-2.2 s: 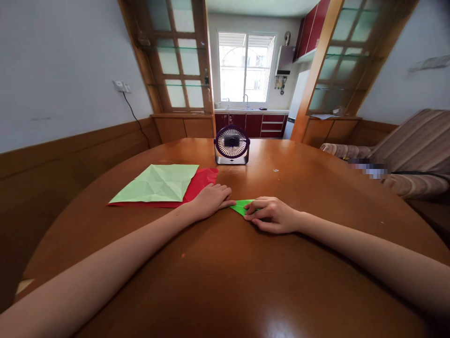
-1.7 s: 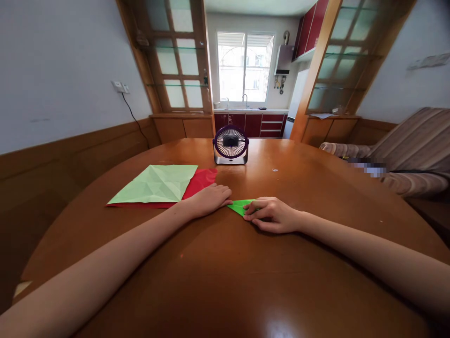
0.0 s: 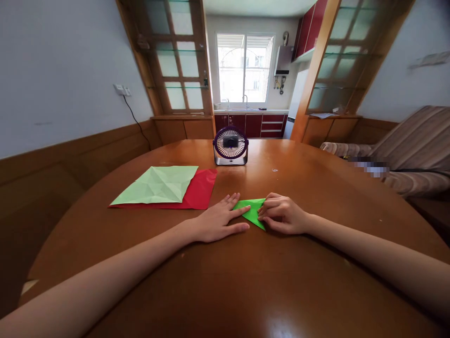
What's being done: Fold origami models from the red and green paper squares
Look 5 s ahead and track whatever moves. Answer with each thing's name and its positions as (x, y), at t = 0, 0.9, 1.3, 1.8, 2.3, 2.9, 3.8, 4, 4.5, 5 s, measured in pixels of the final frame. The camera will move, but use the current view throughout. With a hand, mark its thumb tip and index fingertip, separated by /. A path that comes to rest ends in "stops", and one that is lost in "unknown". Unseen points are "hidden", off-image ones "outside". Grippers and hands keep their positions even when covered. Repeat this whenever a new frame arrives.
bright green folded origami paper: (252, 210) (251, 209) (243, 208) (239, 207) (244, 204) (247, 204) (247, 211) (247, 213) (243, 209) (245, 208)
left hand: (247, 230)/(251, 208) (232, 219)/(235, 200) (235, 211)/(238, 200) (233, 205)/(234, 202) (231, 208)/(230, 205) (229, 208)/(230, 210) (238, 217)/(239, 218) (238, 218)/(242, 217) (239, 214)/(235, 218) (237, 215)/(231, 217)
right hand: (264, 220)/(262, 226) (266, 220)/(262, 225) (251, 215)/(243, 211) (245, 216)/(244, 217) (247, 214)/(244, 189) (257, 204)/(252, 206) (259, 216)/(247, 211) (253, 225)/(240, 212) (251, 212)/(247, 214) (246, 205)/(249, 206)

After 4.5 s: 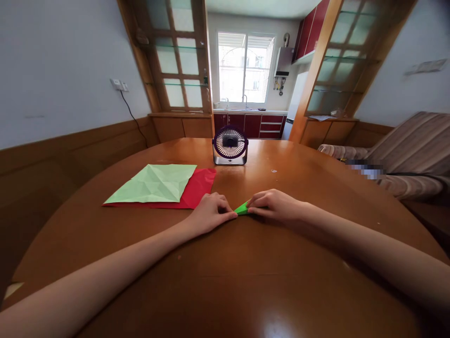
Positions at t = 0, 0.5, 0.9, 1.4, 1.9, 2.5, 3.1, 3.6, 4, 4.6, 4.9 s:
bright green folded origami paper: (243, 209) (245, 209) (244, 209) (245, 208) (244, 209) (246, 212) (250, 209) (246, 196) (247, 198) stops
left hand: (239, 215)/(234, 219) (237, 216)/(230, 218) (231, 219)/(226, 220) (232, 219)/(225, 217) (232, 220)/(225, 219) (234, 215)/(230, 215) (237, 212)/(234, 207) (234, 199)/(234, 196) (236, 199)/(233, 198) (225, 203)/(227, 195) (228, 192)/(228, 191)
right hand: (251, 213)/(247, 215) (246, 206)/(249, 206) (246, 205)/(248, 205) (245, 205)/(247, 204) (245, 204)/(244, 204) (249, 208)/(250, 209) (253, 211)/(256, 208) (250, 195)/(247, 193) (251, 195)/(248, 194) (249, 200)/(247, 198) (248, 196)/(246, 195)

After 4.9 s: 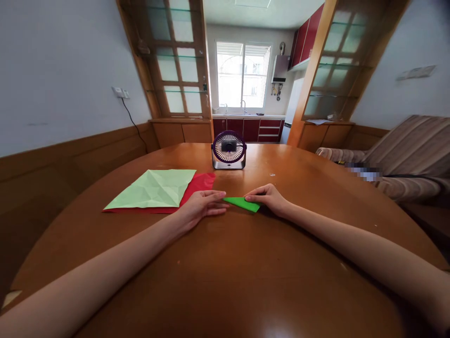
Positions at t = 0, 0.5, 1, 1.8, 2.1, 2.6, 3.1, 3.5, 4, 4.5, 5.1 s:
bright green folded origami paper: (244, 204) (242, 207) (241, 207) (242, 214) (242, 214) (243, 215) (245, 215) (244, 216) (243, 214) stops
left hand: (226, 196)/(227, 195) (233, 198)/(230, 199) (237, 202)/(230, 196) (240, 222)/(240, 199) (240, 230)/(239, 202) (239, 236)/(241, 203) (239, 240)/(245, 206) (240, 243)/(245, 209) (239, 253)/(249, 223) (241, 244)/(243, 207) (237, 231)/(237, 202)
right hand: (246, 200)/(244, 199) (243, 202)/(242, 203) (242, 202)/(242, 204) (240, 209)/(241, 207) (240, 210)/(243, 211) (245, 211)/(243, 213) (246, 208)/(246, 211) (249, 213)/(246, 215) (254, 211)/(254, 214) (253, 217)/(246, 218) (254, 219)/(251, 222)

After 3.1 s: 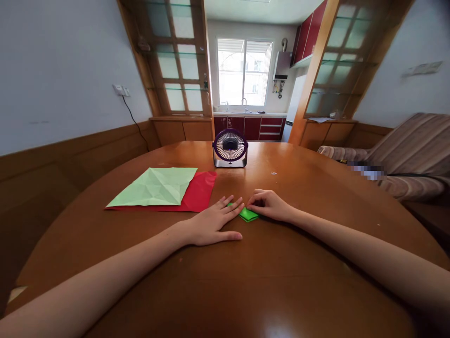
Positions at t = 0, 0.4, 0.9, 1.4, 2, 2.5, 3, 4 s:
left hand: (241, 239)/(247, 205) (241, 242)/(247, 207) (241, 252)/(251, 222) (242, 242)/(245, 206) (238, 229)/(238, 201) (238, 229)/(238, 202) (236, 212)/(236, 208) (240, 211)/(244, 208)
right hand: (248, 207)/(247, 210) (251, 212)/(248, 214) (256, 210)/(256, 213) (255, 216)/(248, 217) (256, 218)/(252, 220) (262, 219)/(263, 224) (260, 207)/(267, 212) (255, 208)/(253, 209)

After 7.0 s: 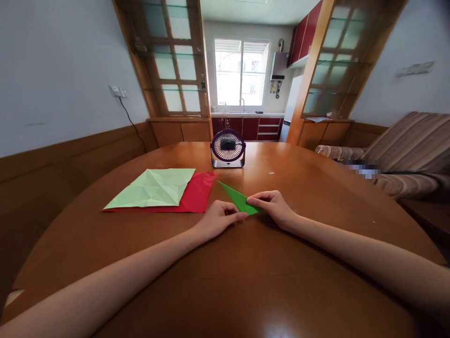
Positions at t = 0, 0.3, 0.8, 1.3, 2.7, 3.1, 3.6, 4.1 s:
bright green folded origami paper: (241, 202) (241, 198) (234, 198) (236, 209) (239, 209) (241, 212) (246, 206) (252, 202)
left hand: (249, 215)/(242, 223) (246, 208)/(241, 215) (241, 202)/(242, 199) (238, 201)/(242, 202) (233, 207)/(233, 205) (236, 213)/(236, 207) (231, 207)/(233, 204) (227, 202)/(231, 200)
right hand: (248, 201)/(247, 205) (248, 200)/(247, 202) (244, 208)/(243, 205) (248, 202)/(245, 199) (249, 206)/(248, 210) (250, 212)/(245, 211) (254, 208)/(252, 210) (262, 199)/(262, 202)

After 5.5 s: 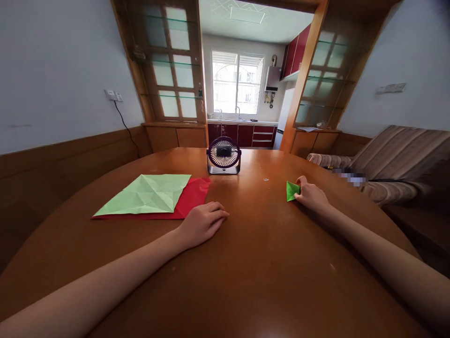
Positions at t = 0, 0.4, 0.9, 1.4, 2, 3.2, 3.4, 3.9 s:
pale green creased paper square: (148, 193) (148, 193) (148, 193) (144, 193) (150, 187) (227, 201) (230, 204) (237, 213)
left hand: (223, 217)/(229, 218) (224, 217)/(230, 217) (212, 200)/(219, 198) (188, 195)/(183, 183) (173, 196)/(174, 201) (210, 220)/(221, 223) (208, 216)/(218, 211) (219, 228)/(232, 222)
right hand: (296, 194)/(298, 185) (295, 185)/(302, 180) (277, 179)/(280, 179) (233, 206)/(235, 207) (233, 208)/(234, 210) (245, 210)/(238, 202) (247, 209)/(244, 209) (246, 220)/(235, 205)

